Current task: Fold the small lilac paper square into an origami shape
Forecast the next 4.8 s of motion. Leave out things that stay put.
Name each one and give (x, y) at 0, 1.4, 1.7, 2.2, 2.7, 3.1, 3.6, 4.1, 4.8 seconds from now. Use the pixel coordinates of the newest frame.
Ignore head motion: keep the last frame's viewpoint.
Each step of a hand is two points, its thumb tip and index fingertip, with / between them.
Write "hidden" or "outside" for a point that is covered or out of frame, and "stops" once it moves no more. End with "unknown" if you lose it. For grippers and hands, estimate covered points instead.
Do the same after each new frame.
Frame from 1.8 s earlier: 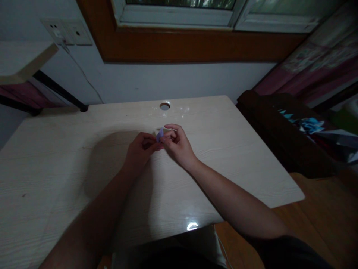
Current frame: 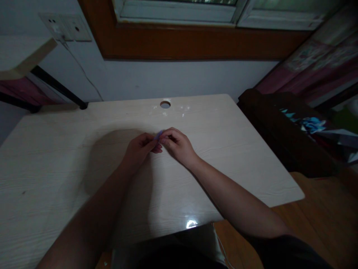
right hand: (161, 140)/(160, 139) (161, 139)/(162, 137) (162, 139)/(163, 137) (162, 137)/(165, 132) (161, 139)/(166, 135) (161, 139)/(167, 136) (161, 139)/(167, 136) (163, 137)/(169, 135) (162, 138)/(168, 133)

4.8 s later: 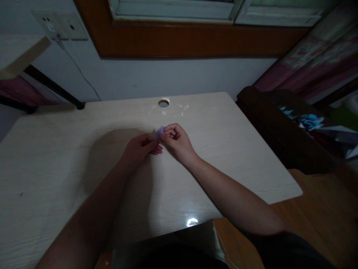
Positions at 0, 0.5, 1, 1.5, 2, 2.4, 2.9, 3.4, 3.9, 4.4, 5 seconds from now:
right hand: (160, 137)/(166, 132) (159, 137)/(166, 131) (162, 135)/(169, 128) (163, 134)/(170, 127) (162, 135)/(168, 129) (164, 133)/(168, 127) (160, 135)/(166, 126) (162, 132)/(167, 124) (159, 135)/(165, 125) (161, 133)/(168, 124) (166, 129)/(170, 124)

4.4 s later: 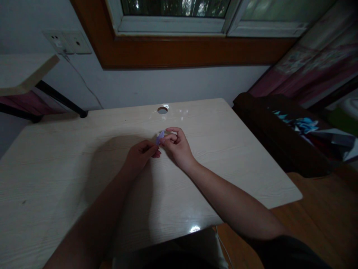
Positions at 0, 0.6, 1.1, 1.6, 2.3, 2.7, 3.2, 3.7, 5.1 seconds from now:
small folded lilac paper: (160, 137) (160, 139) (161, 139) (158, 144) (158, 148) (159, 147) (156, 143) (153, 143) (153, 145)
left hand: (159, 147)/(158, 151) (160, 148)/(159, 152) (160, 148)/(158, 152) (150, 141)/(150, 142) (155, 145)/(155, 143) (155, 145)/(154, 145) (153, 143)/(151, 140) (155, 147)/(153, 143) (152, 145)/(149, 143)
right hand: (161, 140)/(168, 131) (165, 136)/(169, 131) (161, 140)/(166, 131) (159, 143)/(162, 134) (160, 143)/(160, 139) (160, 142)/(161, 138) (161, 140)/(160, 140) (163, 140)/(162, 138) (159, 145)/(157, 147)

